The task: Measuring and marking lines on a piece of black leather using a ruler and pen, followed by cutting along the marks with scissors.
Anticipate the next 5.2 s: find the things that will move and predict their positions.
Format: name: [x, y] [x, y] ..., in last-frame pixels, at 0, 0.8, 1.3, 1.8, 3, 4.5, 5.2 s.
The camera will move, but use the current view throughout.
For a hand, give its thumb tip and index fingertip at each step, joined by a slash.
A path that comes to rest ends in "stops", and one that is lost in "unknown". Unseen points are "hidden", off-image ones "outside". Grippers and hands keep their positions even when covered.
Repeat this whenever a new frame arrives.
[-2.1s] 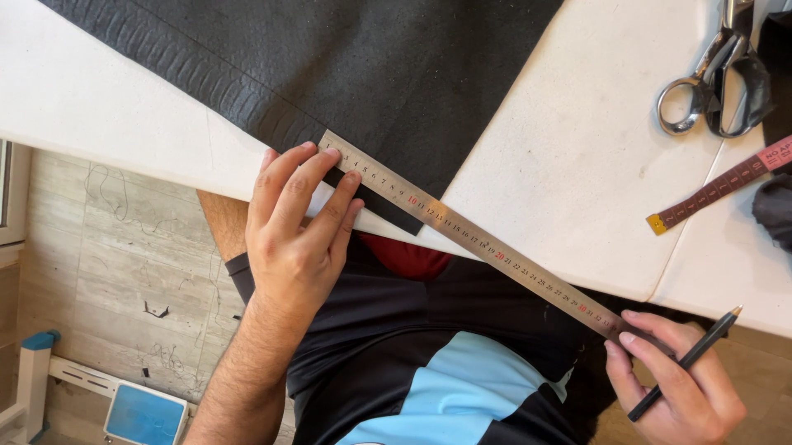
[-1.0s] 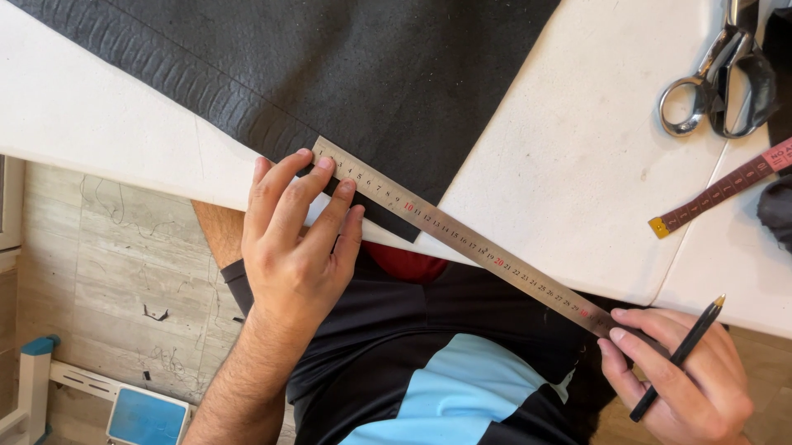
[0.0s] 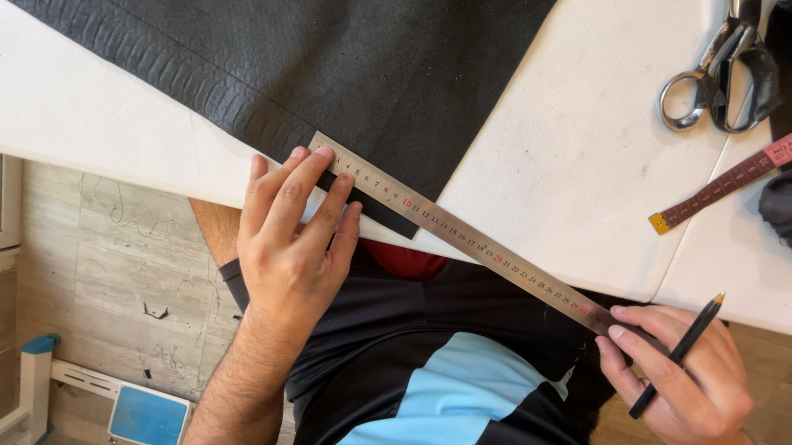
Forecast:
metal ruler: [490, 253] [491, 253] [486, 249] [475, 245] [480, 250] outside outside
black pen: [677, 356] [598, 295] [527, 229] [486, 224] [581, 326] outside [400, 91]
large black leather sheet: [353, 62] [353, 62] [353, 62] [353, 62] [353, 62] [353, 62] [282, 32]
left hand: [351, 192]/[348, 183] [408, 203]/[347, 185] [408, 200]/[346, 186] [408, 198]/[346, 187] [401, 202]/[338, 187] [370, 286]/[330, 251] [338, 256]/[272, 201]
right hand: [602, 329]/[616, 333] [563, 288]/[557, 251] [492, 225]/[484, 216] [458, 216]/[453, 210] [533, 337]/[557, 297] outside [701, 73]/[741, 26]

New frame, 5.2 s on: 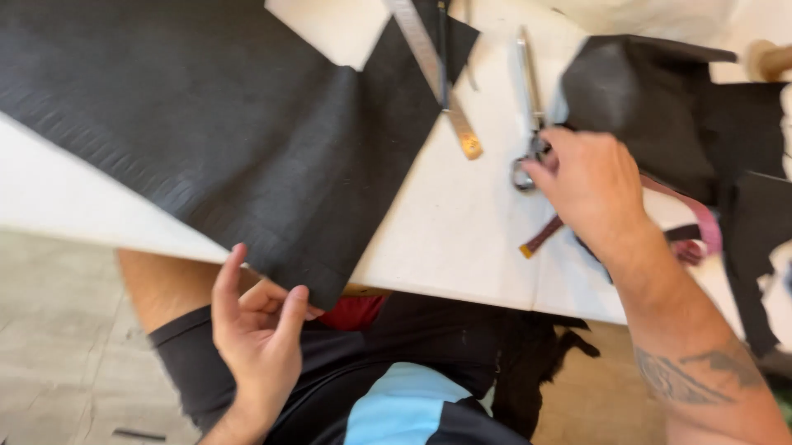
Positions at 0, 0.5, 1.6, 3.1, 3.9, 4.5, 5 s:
large metal scissors: [538, 126] [547, 135] [379, 363] [356, 329] [360, 331] [367, 336] [370, 337]
large black leather sheet: [254, 117] [254, 150] [297, 187] [304, 199] stops
left hand: [300, 288]/[241, 244] [302, 289]/[264, 251] [300, 307]/[222, 250] [311, 309]/[228, 250] stops
right hand: [527, 157]/[541, 133] [560, 176]/[559, 122] [394, 409]/[380, 394] [363, 380]/[354, 351] [369, 372]/[361, 354] [381, 373]/[372, 358] [387, 370]/[376, 360]

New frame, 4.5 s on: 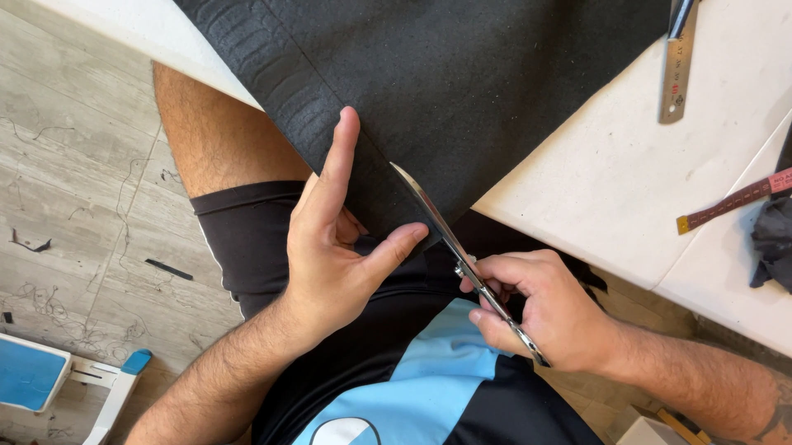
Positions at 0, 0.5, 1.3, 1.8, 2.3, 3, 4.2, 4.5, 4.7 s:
large black leather sheet: [439, 68] [441, 71] [436, 66] [432, 68] [432, 70] [433, 68] [423, 71] stops
left hand: [426, 227]/[340, 120] [425, 229]/[339, 123] [407, 219]/[320, 110] [410, 224]/[325, 113] [410, 226]/[326, 116] [377, 201]/[296, 96] [383, 214]/[303, 106] [375, 204]/[296, 107] [379, 208]/[293, 110]

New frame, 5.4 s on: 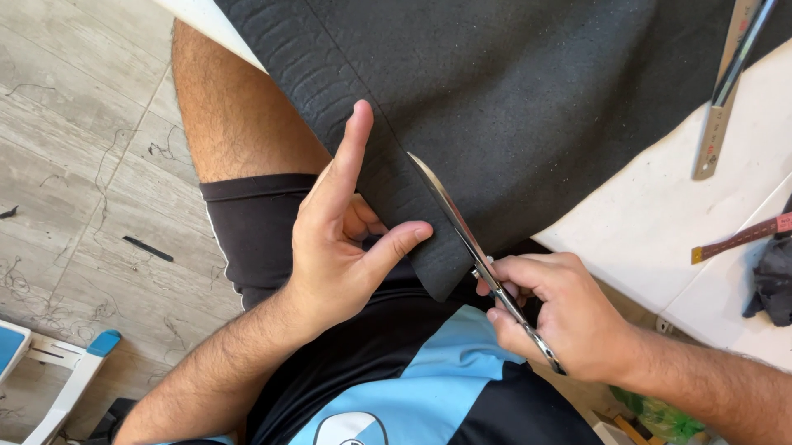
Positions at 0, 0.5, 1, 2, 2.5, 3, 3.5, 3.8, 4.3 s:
large metal scissors: [483, 269] [484, 271] [483, 267] [483, 267] [476, 252] [477, 253] [477, 256] [473, 246] [473, 247]
large black leather sheet: [489, 80] [489, 82] [484, 84] [481, 81] [477, 65] [474, 63] [472, 61] [467, 54] [462, 59]
left hand: [431, 227]/[355, 114] [432, 228]/[357, 117] [416, 208]/[338, 101] [414, 207]/[337, 104] [405, 202]/[330, 100] [407, 203]/[331, 99] [382, 167]/[305, 73] [394, 182]/[306, 75] [396, 186]/[311, 79]
right hand: [493, 310]/[485, 298] [498, 314]/[490, 301] [498, 311]/[483, 296] [499, 307]/[489, 297] [485, 298]/[473, 283] [490, 300]/[482, 291] [487, 300]/[480, 292] [484, 297]/[470, 282] [489, 292]/[480, 287]

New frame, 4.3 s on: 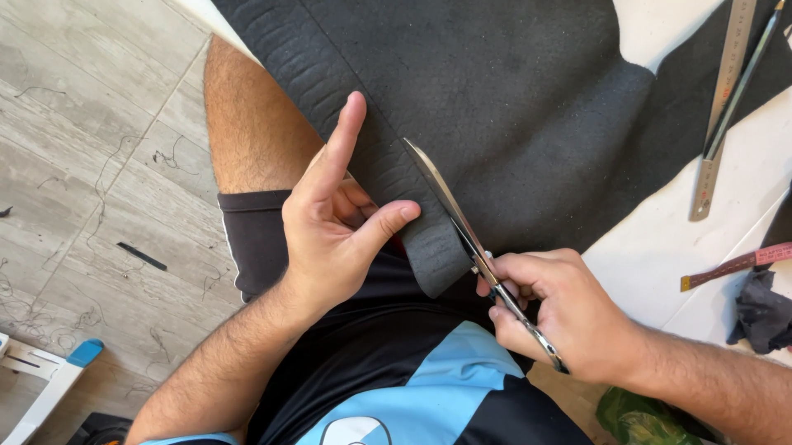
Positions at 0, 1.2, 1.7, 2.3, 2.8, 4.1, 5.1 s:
large metal scissors: [481, 265] [483, 257] [482, 259] [483, 264] [501, 267] [534, 312] [537, 291]
large black leather sheet: [485, 96] [481, 89] [483, 87] [479, 88] [509, 61] [618, 121] [620, 112]
left hand: [417, 205]/[349, 106] [412, 203]/[335, 96] [419, 214]/[339, 103] [419, 220]/[340, 109] [427, 174]/[360, 61] [519, 228]/[522, 124] [533, 243]/[539, 106]
right hand: [496, 308]/[488, 303] [498, 302]/[478, 288] [495, 297]/[483, 290] [497, 303]/[489, 299] [514, 309]/[505, 305] [532, 356]/[530, 354] [539, 337]/[531, 320]

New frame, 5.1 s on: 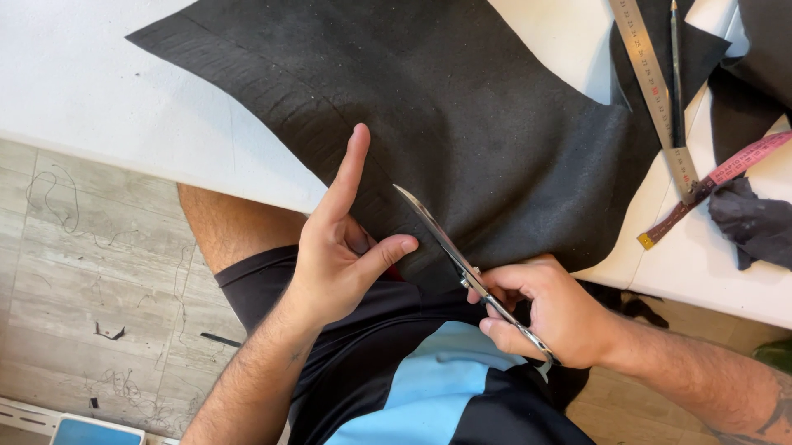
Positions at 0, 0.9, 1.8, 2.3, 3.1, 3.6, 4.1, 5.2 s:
large metal scissors: [471, 278] [473, 287] [501, 227] [452, 250] [469, 283] outside hidden [492, 253]
large black leather sheet: [427, 111] [427, 115] [631, 79] [579, 68] [492, 26] [492, 25] [574, 37] [548, 38]
left hand: [414, 240]/[356, 134] [419, 244]/[358, 140] [561, 76]/outside [461, 108]/outside [368, 59]/outside [364, 40]/outside [454, 52]/outside [418, 121]/[430, 58]
right hand: [484, 320]/[473, 306] [490, 321]/[480, 315] [470, 271]/[465, 264] [434, 294]/[432, 286] [473, 337]/[461, 324] outside unknown

